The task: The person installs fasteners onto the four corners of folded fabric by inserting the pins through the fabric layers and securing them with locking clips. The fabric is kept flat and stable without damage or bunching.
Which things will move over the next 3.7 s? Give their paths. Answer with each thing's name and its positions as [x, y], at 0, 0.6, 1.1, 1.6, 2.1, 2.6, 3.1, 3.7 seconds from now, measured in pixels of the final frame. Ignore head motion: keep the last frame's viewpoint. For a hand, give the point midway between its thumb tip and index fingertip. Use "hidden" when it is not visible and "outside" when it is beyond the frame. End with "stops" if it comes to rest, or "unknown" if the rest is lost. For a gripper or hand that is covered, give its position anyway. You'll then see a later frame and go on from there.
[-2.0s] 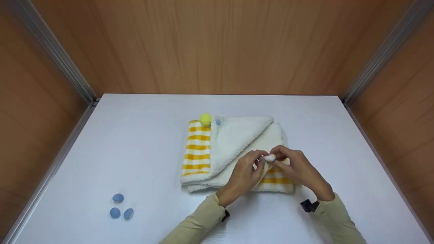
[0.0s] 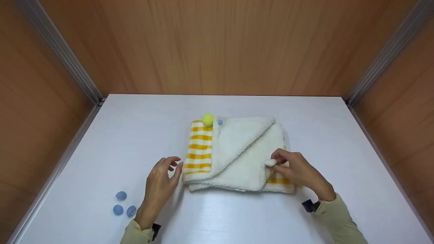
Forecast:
round blue locking clip: [121, 196] hidden hidden hidden hidden [132, 173] [159, 160] [208, 149]

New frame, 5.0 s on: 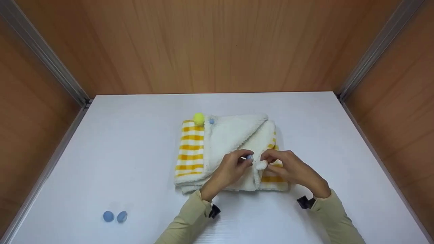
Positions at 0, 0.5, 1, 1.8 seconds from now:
left hand: [249, 157] [253, 159] [253, 164] [241, 151]
right hand: [260, 165] [258, 166] [258, 164] [252, 145]

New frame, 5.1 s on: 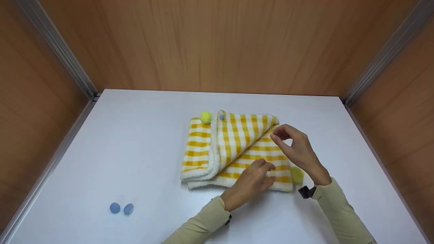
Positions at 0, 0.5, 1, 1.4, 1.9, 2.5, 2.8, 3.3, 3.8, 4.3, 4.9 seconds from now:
left hand: [272, 173] [276, 186] [269, 171] [264, 157] [261, 153] [258, 151] [258, 152] [259, 151] [260, 150] stops
right hand: [269, 137] [289, 151] [297, 153] [308, 164] [319, 190] [322, 196] [324, 198] [319, 194] [311, 185] [300, 172] [288, 161]

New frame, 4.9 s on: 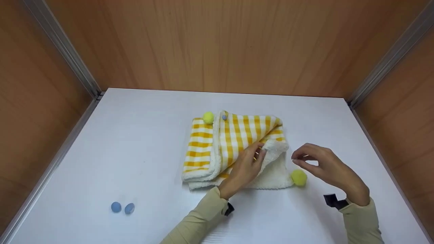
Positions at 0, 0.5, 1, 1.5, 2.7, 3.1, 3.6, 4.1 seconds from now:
left hand: [264, 149] [265, 150] [266, 151] [268, 153] [251, 157] [227, 154] [194, 152] [156, 160]
right hand: [290, 163] [277, 163] [274, 151] [272, 159] [275, 162] stops

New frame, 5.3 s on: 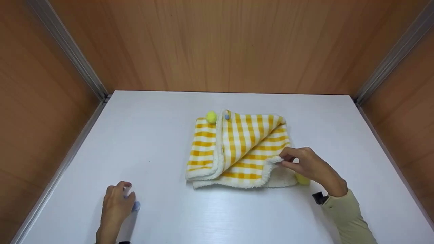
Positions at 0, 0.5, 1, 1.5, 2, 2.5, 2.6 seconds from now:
round blue locking clip: [125, 197] [126, 190] [136, 176] [160, 160] [189, 147] [218, 139] [222, 138]
left hand: [128, 190] [129, 185] [140, 173] [162, 156] [190, 146] [220, 137] [223, 137]

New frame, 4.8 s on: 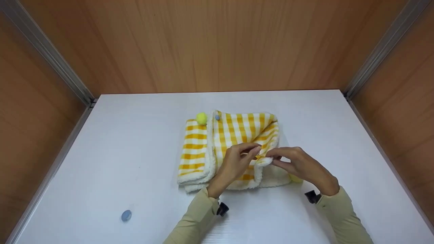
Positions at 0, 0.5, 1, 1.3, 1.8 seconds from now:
small blue fastener pin: hidden hidden hidden [269, 157] [265, 145]
left hand: [257, 148] [257, 148] [264, 153] [266, 157] [250, 152]
right hand: [266, 162] [265, 162] [265, 162] [266, 158] [265, 145]

